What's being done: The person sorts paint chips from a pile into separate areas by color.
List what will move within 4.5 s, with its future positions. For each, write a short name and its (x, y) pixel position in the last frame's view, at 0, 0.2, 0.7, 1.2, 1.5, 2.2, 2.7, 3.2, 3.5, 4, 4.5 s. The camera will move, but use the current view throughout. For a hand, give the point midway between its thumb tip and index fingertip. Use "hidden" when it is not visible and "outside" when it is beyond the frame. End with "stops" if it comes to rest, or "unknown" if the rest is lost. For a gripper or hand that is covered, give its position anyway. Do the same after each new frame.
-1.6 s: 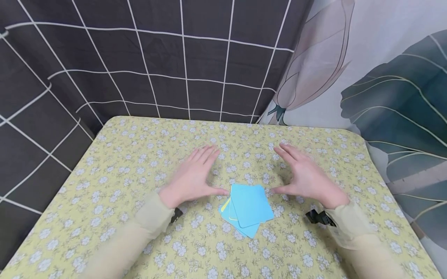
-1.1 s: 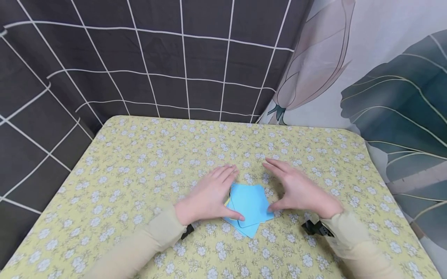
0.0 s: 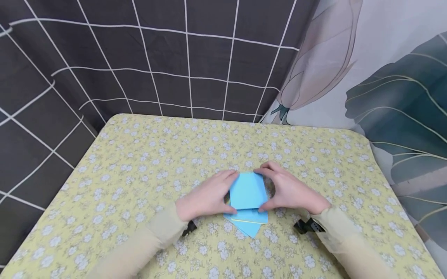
blue square paint chip: (248, 191) (232, 174) (189, 148) (188, 153) stops
blue square paint chip: (249, 214) (249, 214) (249, 214) (249, 214) (249, 214) (249, 214) (250, 203) (250, 203) (250, 202) (245, 190) (219, 168)
left hand: (241, 192) (224, 173) (181, 146) (182, 151) (187, 146) (227, 170) (241, 197) (244, 203) (244, 202) (239, 190) (214, 168)
right hand: (258, 191) (242, 173) (198, 148) (195, 151) (201, 141) (248, 168) (260, 192) (261, 205) (262, 205) (256, 192) (232, 170)

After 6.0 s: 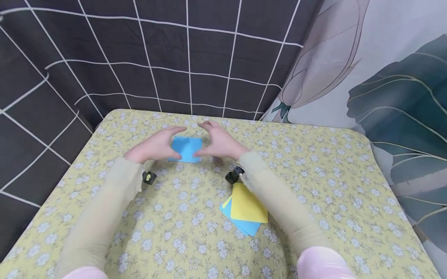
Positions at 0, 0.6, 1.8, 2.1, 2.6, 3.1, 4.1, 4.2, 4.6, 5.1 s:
yellow square paint chip: (248, 205) (248, 205) (251, 190) (247, 157) (241, 156) (241, 156) (241, 156) (241, 156) (241, 156) hidden
yellow square paint chip: hidden hidden (253, 207) (253, 207) (253, 207) (253, 207) (252, 203) (252, 203) (251, 195) (246, 149)
left hand: (185, 143) (225, 174) (244, 189) (242, 157) (237, 155) (238, 153) (244, 203) (244, 203) (243, 194) (240, 148)
right hand: (198, 139) (244, 163) (262, 191) (257, 160) (251, 156) (252, 155) (261, 204) (260, 204) (261, 195) (257, 151)

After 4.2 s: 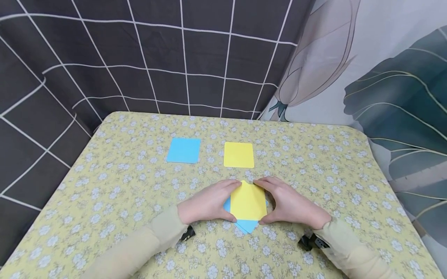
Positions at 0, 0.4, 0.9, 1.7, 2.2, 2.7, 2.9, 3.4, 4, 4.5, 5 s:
yellow square paint chip: (248, 201) (247, 193) (242, 149) (239, 155) stops
blue square paint chip: (247, 226) (247, 226) (247, 226) (247, 226) (247, 226) (247, 226) (245, 207) (245, 209) (244, 200) (220, 176) (194, 147)
left hand: (242, 202) (242, 193) (238, 148) (234, 155) (237, 155) (242, 194) (242, 201) (243, 202) (242, 195) (220, 173) (192, 146)
right hand: (259, 202) (259, 194) (255, 150) (248, 154) (251, 153) (258, 183) (257, 201) (253, 213) (252, 202) (233, 178) (206, 148)

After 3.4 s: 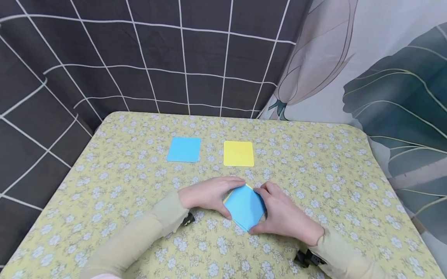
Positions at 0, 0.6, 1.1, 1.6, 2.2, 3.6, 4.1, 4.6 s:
blue square paint chip: (245, 207) (243, 198) (218, 175) (193, 146) (182, 147) stops
left hand: (243, 201) (242, 194) (220, 172) (191, 145) (179, 145) (230, 184) (243, 202) (243, 201)
right hand: (253, 211) (252, 201) (233, 177) (206, 147) (191, 147) (249, 182) (255, 208) (256, 212)

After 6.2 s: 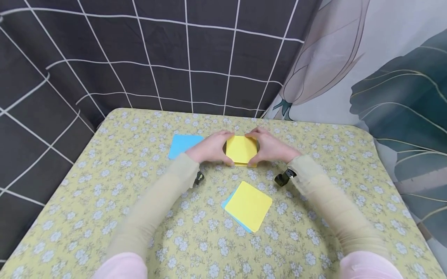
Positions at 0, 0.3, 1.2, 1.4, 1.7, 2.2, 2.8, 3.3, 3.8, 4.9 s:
yellow square paint chip: (249, 206) (249, 206) (249, 206) (249, 206) (249, 206) (249, 208) (249, 205) (249, 185) (246, 149) (243, 155)
left hand: (237, 148) (238, 152) (242, 154) (246, 168) (248, 189) (247, 205) (248, 202) (247, 181) (243, 148) (243, 165)
right hand: (250, 150) (249, 154) (256, 153) (260, 165) (262, 188) (259, 213) (261, 210) (259, 187) (255, 150) (258, 164)

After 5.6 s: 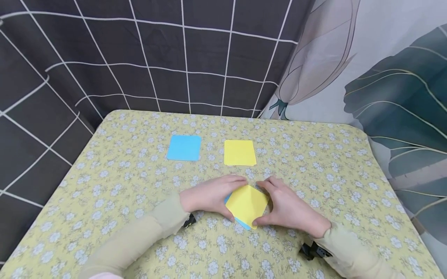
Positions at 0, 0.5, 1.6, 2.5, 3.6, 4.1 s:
yellow square paint chip: (247, 205) (246, 206) (243, 137) (239, 151) stops
left hand: (244, 201) (245, 202) (240, 137) (238, 151) (245, 201) (244, 200)
right hand: (258, 204) (257, 210) (251, 138) (246, 151) (252, 208) (250, 207)

